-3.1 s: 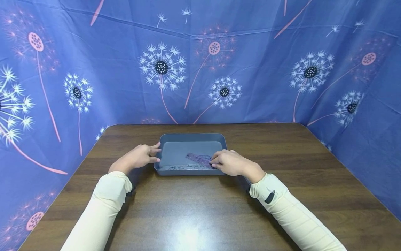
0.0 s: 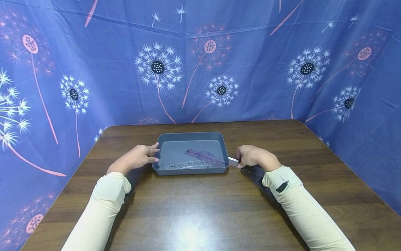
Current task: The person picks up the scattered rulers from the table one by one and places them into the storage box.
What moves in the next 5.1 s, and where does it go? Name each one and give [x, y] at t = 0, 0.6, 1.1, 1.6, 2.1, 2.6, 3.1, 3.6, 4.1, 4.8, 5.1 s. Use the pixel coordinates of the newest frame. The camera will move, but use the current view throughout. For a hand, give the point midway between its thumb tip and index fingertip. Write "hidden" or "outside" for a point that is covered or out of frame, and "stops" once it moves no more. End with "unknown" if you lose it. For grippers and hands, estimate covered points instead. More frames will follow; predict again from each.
short clear straight ruler: [247, 168] [247, 167] [247, 164] [246, 146] [241, 136] [226, 137] [219, 151] [213, 151] [211, 150] stops
right hand: [243, 165] [243, 165] [245, 158] [246, 134] [249, 117] [240, 126] [227, 145] [220, 160] [220, 165] [217, 165] [214, 167]

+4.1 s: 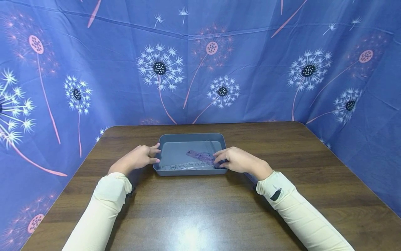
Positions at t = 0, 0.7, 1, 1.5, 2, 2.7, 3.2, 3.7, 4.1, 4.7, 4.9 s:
clear triangular set square: [258, 181] [258, 181] [258, 181] [258, 181] [258, 181] [258, 181] [258, 181] [261, 182] [260, 182] [254, 173] [252, 172]
right hand: [221, 166] [218, 166] [215, 168] [214, 168] [215, 167] [228, 150] [243, 155] [255, 166] [256, 174] [246, 166] [246, 168]

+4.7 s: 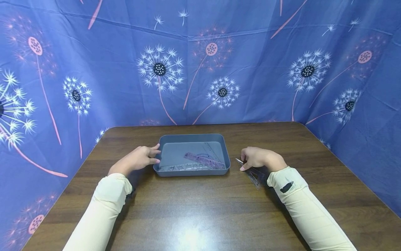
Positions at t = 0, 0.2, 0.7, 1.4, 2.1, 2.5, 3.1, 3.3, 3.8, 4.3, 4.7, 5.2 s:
clear triangular set square: [254, 174] [253, 173] [255, 174] [254, 174] [254, 170] [251, 157] [236, 139] [230, 139] [215, 155] [209, 161] [207, 163] [205, 164]
right hand: [246, 167] [246, 169] [247, 171] [253, 173] [252, 166] [251, 154] [241, 138] [236, 139] [222, 152] [217, 164] [217, 168] [212, 168]

